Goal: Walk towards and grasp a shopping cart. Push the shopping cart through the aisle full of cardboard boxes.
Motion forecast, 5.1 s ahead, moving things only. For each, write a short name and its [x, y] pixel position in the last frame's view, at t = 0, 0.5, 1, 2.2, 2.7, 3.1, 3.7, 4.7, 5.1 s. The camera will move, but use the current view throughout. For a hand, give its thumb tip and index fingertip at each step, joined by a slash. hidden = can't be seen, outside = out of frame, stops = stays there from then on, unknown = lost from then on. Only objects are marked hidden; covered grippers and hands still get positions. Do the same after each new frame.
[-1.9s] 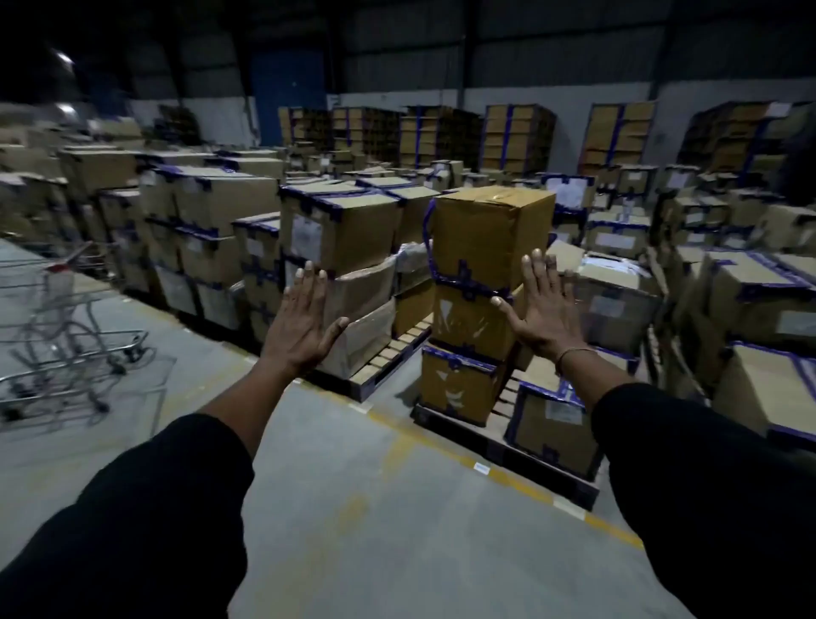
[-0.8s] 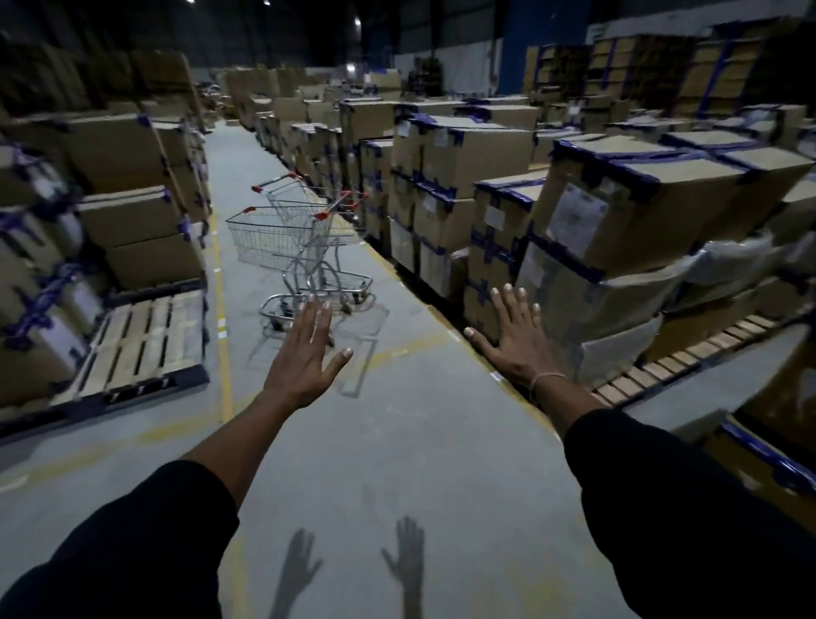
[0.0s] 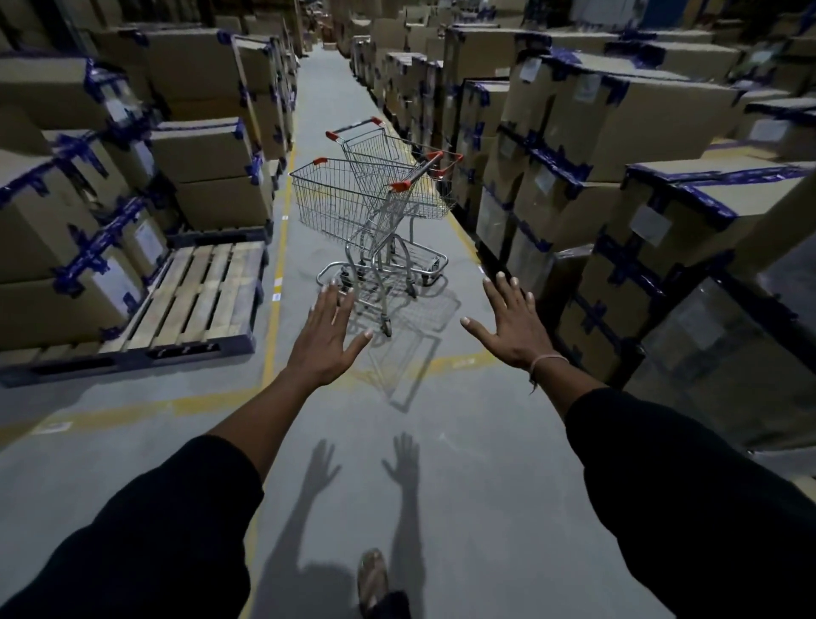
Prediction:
wire shopping cart with one red front corner: [357, 230] [357, 230] [357, 230] [361, 226] [354, 229] [352, 232] [340, 243] [301, 317] [279, 355]
left hand: [368, 332]/[351, 289] [376, 240]/[368, 213] [407, 190]/[395, 176] [422, 163]/[407, 161] [424, 160]/[415, 183] [428, 162]/[419, 185] [430, 171]/[423, 190] [429, 208]/[435, 235] [413, 226]/[421, 255]
right hand: [468, 318]/[488, 277] [435, 228]/[454, 212] [447, 188]/[456, 172] [428, 151]/[426, 150] [432, 159]/[426, 167] [431, 164]/[433, 173] [431, 173]/[437, 176] [426, 206]/[418, 206] [407, 223]/[395, 219]

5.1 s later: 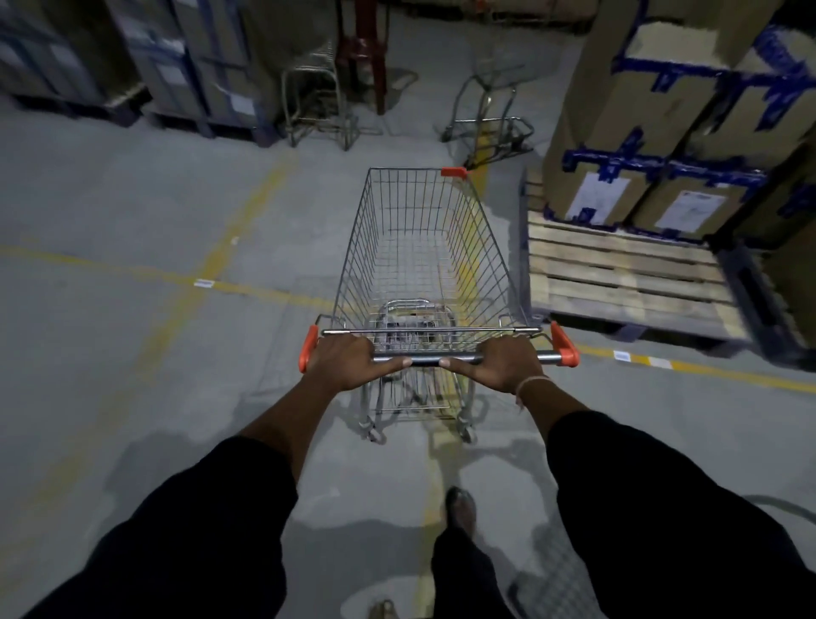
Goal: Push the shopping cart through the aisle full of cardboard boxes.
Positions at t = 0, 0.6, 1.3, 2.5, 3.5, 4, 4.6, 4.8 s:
wire shopping cart with one red front corner: [418, 287] [358, 192] [259, 139] [97, 96] outside outside outside outside
left hand: [409, 363]/[358, 373] [367, 267]/[325, 295] [284, 201]/[252, 235] [147, 146]/[133, 180] outside outside outside outside
right hand: [441, 368]/[495, 375] [394, 260]/[434, 260] [305, 193]/[342, 194] [162, 135]/[188, 134] outside/[3, 155] outside outside outside

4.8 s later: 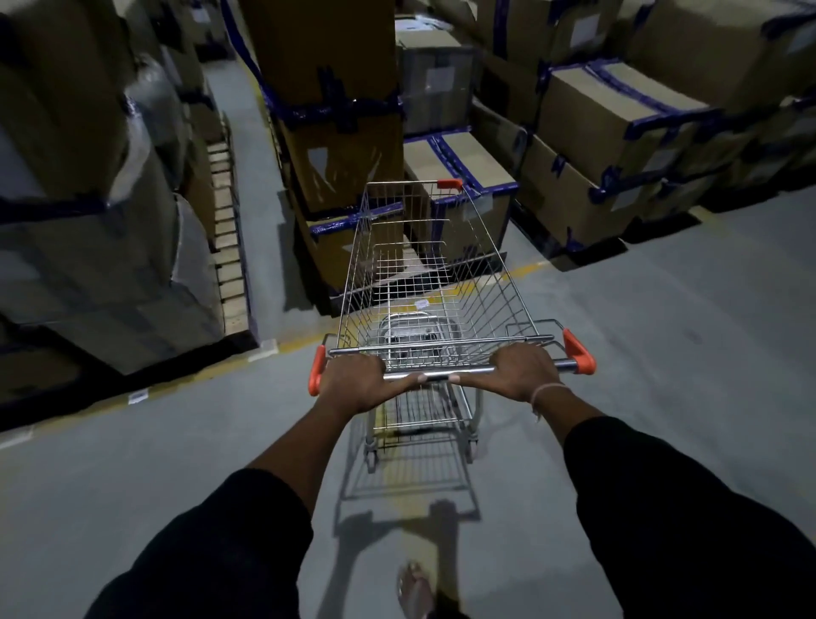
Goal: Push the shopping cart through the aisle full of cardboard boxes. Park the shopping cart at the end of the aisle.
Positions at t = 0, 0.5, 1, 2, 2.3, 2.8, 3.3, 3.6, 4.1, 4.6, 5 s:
wire shopping cart with one red front corner: [418, 296] [405, 273] [402, 261] [399, 268] [400, 268] [400, 269] [403, 271] [408, 280] [408, 280] hidden hidden
left hand: [422, 380]/[366, 396] [440, 321]/[392, 344] [459, 292]/[414, 319] [478, 301]/[433, 334] [463, 303]/[419, 336] [471, 305]/[425, 339] [482, 298]/[444, 300] [552, 293]/[522, 268] [790, 316]/[765, 282] outside outside
right hand: [455, 379]/[506, 382] [468, 318]/[509, 319] [483, 285]/[517, 284] [500, 296]/[536, 286] [491, 302]/[526, 297] [493, 301]/[530, 297] [519, 300]/[523, 280] [611, 300]/[612, 260] outside outside outside

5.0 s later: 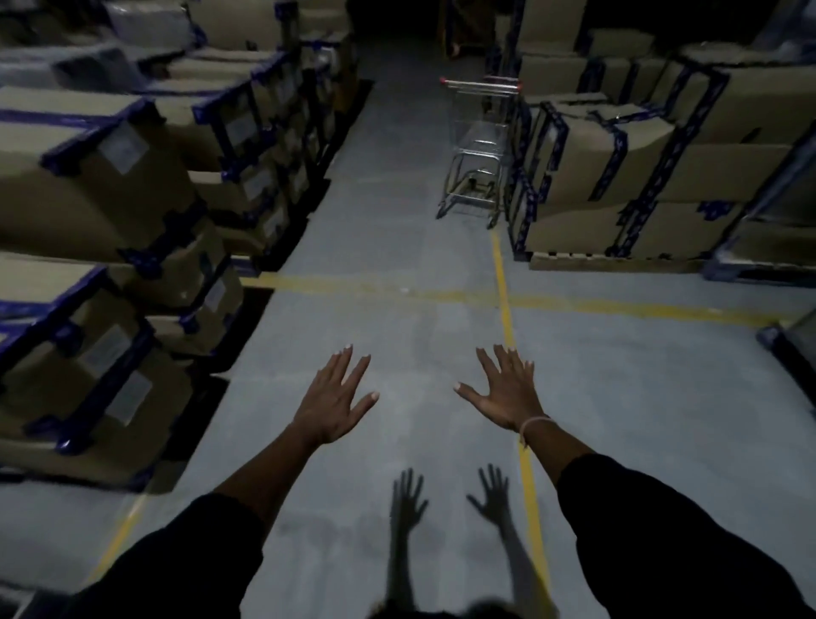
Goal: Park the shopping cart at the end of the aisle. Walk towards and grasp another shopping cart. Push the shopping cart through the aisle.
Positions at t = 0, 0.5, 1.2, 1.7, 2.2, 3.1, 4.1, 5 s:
wire shopping cart with two red front corners: [482, 134] [482, 134] [482, 134] [482, 134] [482, 134] [480, 128] [431, 137] [382, 169]
left hand: [374, 391]/[363, 355] [425, 248]/[419, 226] [443, 145]/[437, 134] [450, 99]/[447, 92] [473, 74]/[469, 68] [474, 76]/[463, 84] [459, 89]/[446, 98] [439, 119]/[430, 131]
right hand: [455, 383]/[478, 346] [482, 245]/[501, 230] [479, 141]/[492, 135] [480, 97]/[493, 91] [490, 73]/[500, 69] [487, 86]/[495, 86] [467, 90]/[474, 101] [445, 121]/[448, 129]

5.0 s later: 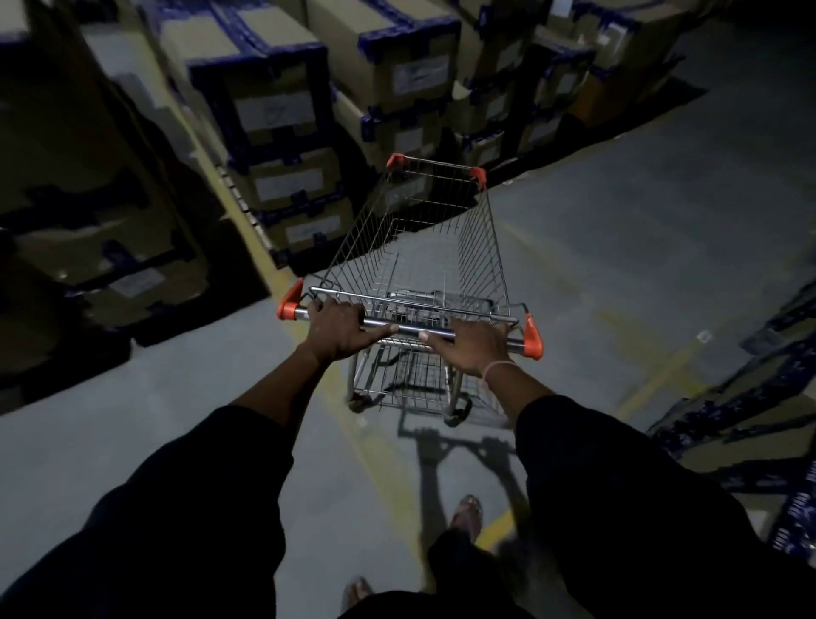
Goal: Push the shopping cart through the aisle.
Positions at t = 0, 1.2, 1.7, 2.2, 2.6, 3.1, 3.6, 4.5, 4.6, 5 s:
wire shopping cart with two red front corners: [418, 274] [142, 388] outside outside outside outside outside outside outside outside
left hand: [395, 326]/[356, 334] [75, 540]/[39, 594] outside outside outside outside outside outside outside unknown
right hand: [419, 333]/[451, 339] [127, 505]/[189, 450] outside outside outside outside outside outside outside outside

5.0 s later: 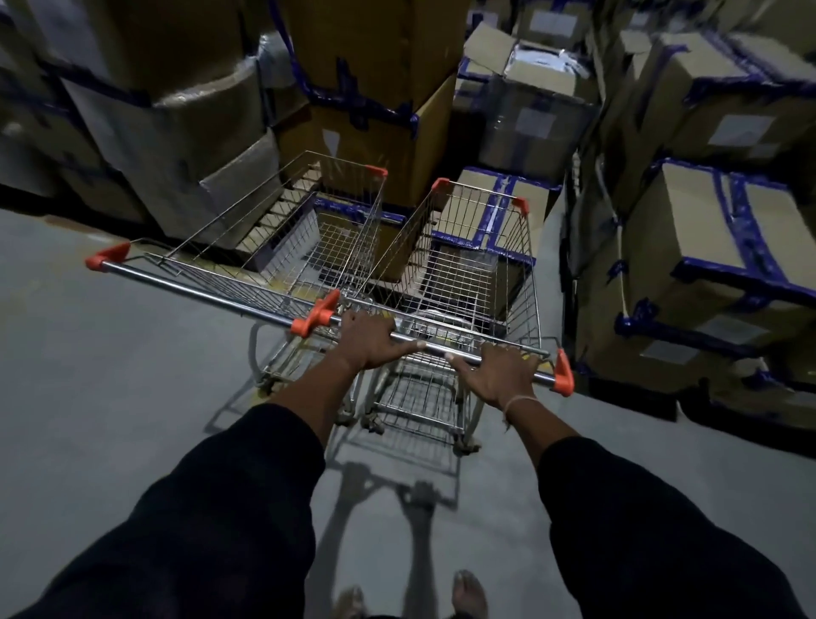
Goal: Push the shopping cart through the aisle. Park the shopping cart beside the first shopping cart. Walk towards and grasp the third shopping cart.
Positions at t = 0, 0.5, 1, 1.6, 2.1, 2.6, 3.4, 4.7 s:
left hand: [425, 342]/[392, 340] [409, 349]/[392, 316] [377, 382]/[355, 336] [69, 442]/[32, 410] outside outside outside outside
right hand: [447, 355]/[483, 364] [445, 356]/[475, 349] [422, 364]/[445, 325] [145, 404]/[167, 347] outside outside outside outside

